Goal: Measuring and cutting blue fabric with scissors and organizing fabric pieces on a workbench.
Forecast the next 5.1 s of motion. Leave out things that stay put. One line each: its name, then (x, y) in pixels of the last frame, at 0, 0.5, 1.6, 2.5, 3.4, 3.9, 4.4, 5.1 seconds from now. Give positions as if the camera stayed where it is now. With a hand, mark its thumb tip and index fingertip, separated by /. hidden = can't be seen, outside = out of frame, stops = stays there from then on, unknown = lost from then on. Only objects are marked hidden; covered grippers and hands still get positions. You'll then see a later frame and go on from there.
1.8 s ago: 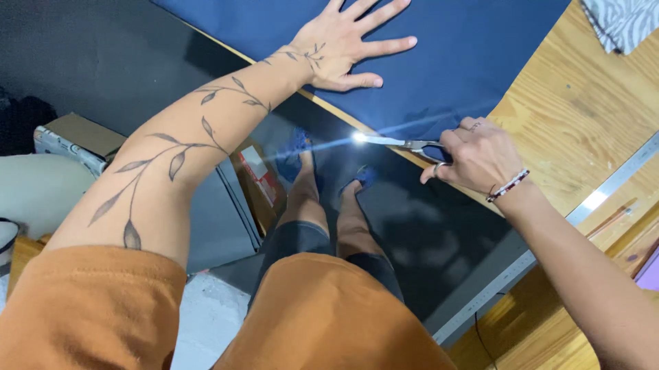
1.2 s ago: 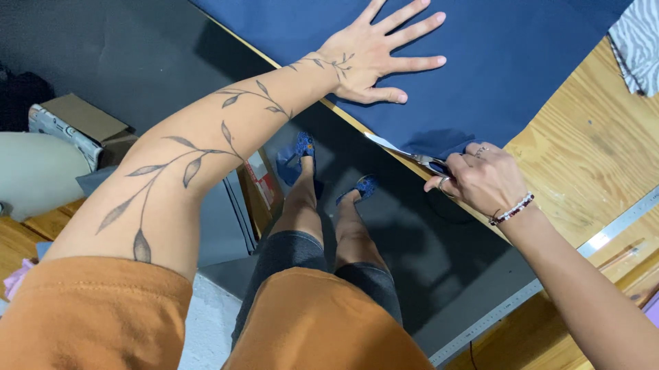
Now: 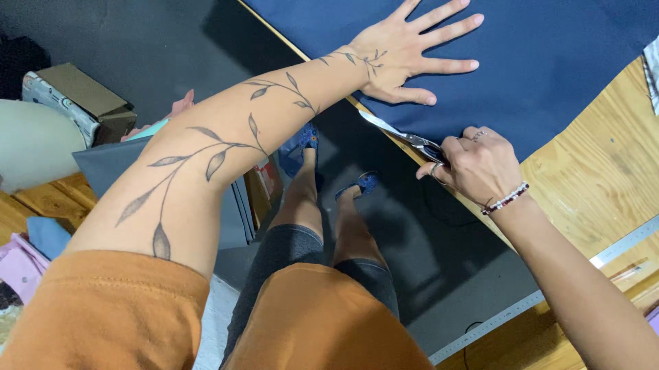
silver metal scissors: (410, 139) (394, 131) (377, 111) (355, 86) (342, 79) (332, 69) (309, 51) (300, 42)
left hand: (437, 104)/(481, 63) (399, 59)/(436, 15) (409, 62)/(445, 12) (397, 60)/(444, 8) unknown
right hand: (414, 173)/(459, 160) (398, 168)/(445, 148) (378, 150)/(424, 128) (353, 130)/(399, 102) (341, 119)/(386, 101) (331, 107)/(376, 88) (308, 102)/(358, 69) (297, 88)/(344, 55)

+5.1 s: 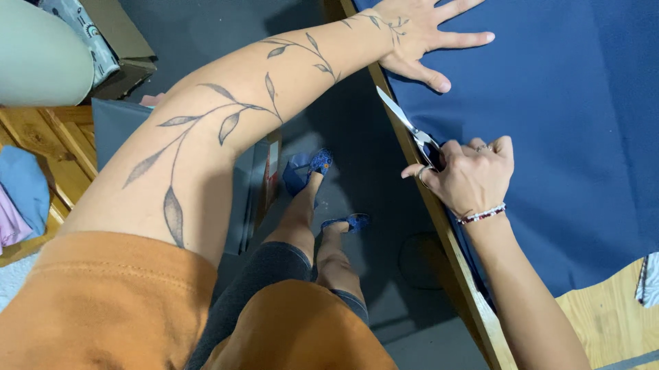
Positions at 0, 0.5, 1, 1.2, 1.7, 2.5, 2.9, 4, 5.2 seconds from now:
silver metal scissors: (420, 137) (418, 134) (414, 118) (409, 109) (405, 100) (393, 71) (395, 74) (479, 142) outside
large navy blue fabric sheet: (556, 118) (556, 118) (556, 118) (556, 118) (556, 118) (556, 118) (556, 118) (556, 118) outside
right hand: (399, 171)/(454, 166) (406, 166)/(448, 162) (400, 152)/(444, 151) (387, 149)/(442, 144) (385, 139)/(438, 135) (370, 114)/(429, 106) (378, 108)/(428, 114) (426, 152)/(449, 174) (633, 149)/outside

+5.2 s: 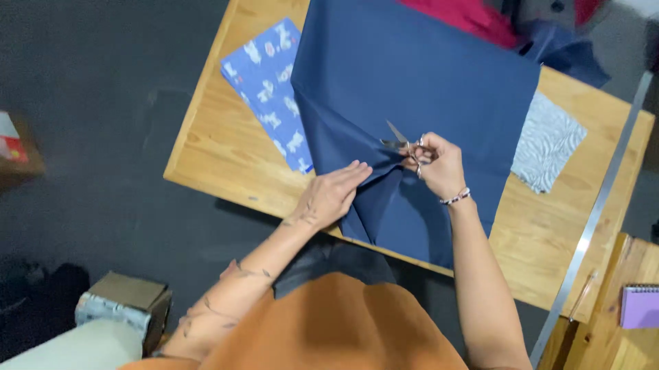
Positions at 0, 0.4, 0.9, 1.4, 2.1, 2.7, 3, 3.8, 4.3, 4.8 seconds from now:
silver metal scissors: (408, 148) (400, 162) (431, 182) (445, 174) (420, 168) (400, 171) (401, 166) (390, 176) (401, 185) (404, 188)
large navy blue fabric sheet: (417, 118) (413, 114) (417, 115) (421, 115) (423, 117) (407, 123) (403, 126) (410, 140) stops
left hand: (353, 187)/(372, 171) (355, 178)/(363, 177) (357, 177)/(363, 173) (362, 180)/(368, 175) (358, 186)/(369, 179) (358, 194)/(365, 184) (349, 191)/(366, 177) (340, 199)/(366, 179) (351, 205)/(379, 184) (352, 206)/(381, 184)
right hand: (406, 165)/(416, 153) (406, 190)/(427, 171) (448, 211)/(473, 181) (459, 203)/(484, 176) (443, 186)/(458, 156) (425, 178)/(427, 153) (432, 163)/(432, 148) (419, 183)/(420, 155) (431, 184)/(436, 169) (434, 184)/(439, 175)

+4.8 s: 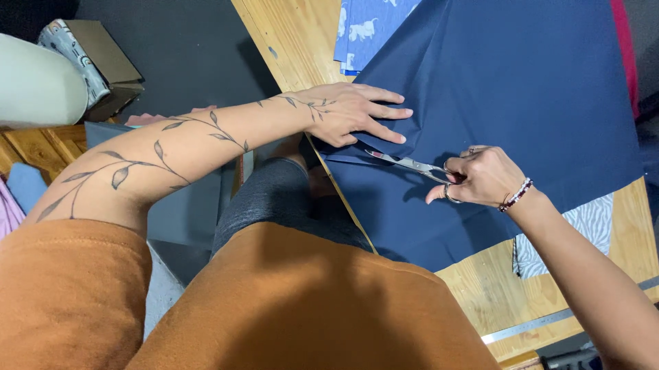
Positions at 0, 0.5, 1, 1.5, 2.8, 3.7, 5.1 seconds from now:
silver metal scissors: (416, 165) (417, 166) (415, 166) (405, 190) (466, 289) stops
large navy blue fabric sheet: (494, 108) (494, 108) (494, 108) (494, 108) (455, 104) (472, 119) (472, 119)
left hand: (356, 140)/(400, 143) (354, 139)/(401, 144) (353, 138)/(400, 144) (352, 135)/(400, 141) (252, 67)/(266, 40) (398, 205)/(419, 195) (394, 240)/(414, 234)
right hand: (445, 186)/(458, 182) (429, 194)/(459, 181) (430, 193)/(457, 180) (420, 198)/(436, 188) (438, 284)/(440, 302) (407, 257)/(423, 263) (463, 296)/(469, 294)

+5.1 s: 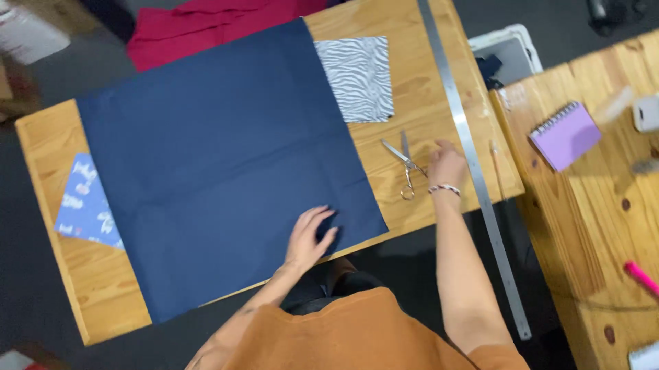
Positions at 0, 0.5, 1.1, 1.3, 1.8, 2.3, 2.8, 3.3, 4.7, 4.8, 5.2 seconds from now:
large navy blue fabric sheet: (229, 164) (229, 164) (229, 164) (229, 164) (229, 164) (238, 171) (244, 201) (258, 198) (235, 190) stops
left hand: (334, 231)/(332, 213) (255, 257)/(250, 247) (263, 266)/(242, 245) (264, 267)/(243, 245) (187, 261)/(169, 258) (159, 261)/(154, 264) (165, 310)/(166, 314) (224, 340)/(216, 340) (326, 121)/(317, 95) (325, 122)/(316, 96) (297, 70)/(287, 57)
right hand: (434, 152)/(434, 145) (350, 128)/(355, 120) (349, 130)/(345, 120) (381, 152)/(381, 142) (435, 161)/(440, 158) (357, 172)/(374, 163) (377, 203)/(385, 202) (396, 254)/(405, 249) (348, 142)/(352, 138) (349, 149)/(354, 147) (313, 61)/(313, 59)

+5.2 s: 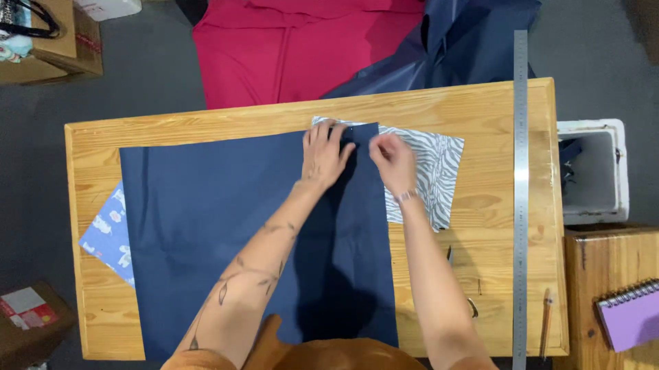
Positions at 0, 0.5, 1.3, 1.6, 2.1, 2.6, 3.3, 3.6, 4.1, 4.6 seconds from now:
large navy blue fabric sheet: (257, 247) (262, 250) (254, 260) (263, 273) (259, 264) (266, 248) (261, 251) (275, 237) (286, 231) (290, 230)
left hand: (352, 149)/(345, 133) (343, 145)/(341, 135) (324, 228)/(328, 234) (313, 292)/(311, 294) (290, 294)/(293, 286) (302, 275)/(295, 262) (318, 233)/(306, 210) (318, 266)/(309, 259) (261, 347)/(254, 351) outside
right hand: (372, 148)/(373, 146) (348, 139)/(356, 127) (485, 296)/(487, 288) (494, 284)/(498, 278) (334, 246)/(329, 242) (295, 251)/(301, 202) (325, 199)/(326, 196) (314, 164)/(314, 154) (314, 140)/(310, 134) (329, 133)/(322, 124)

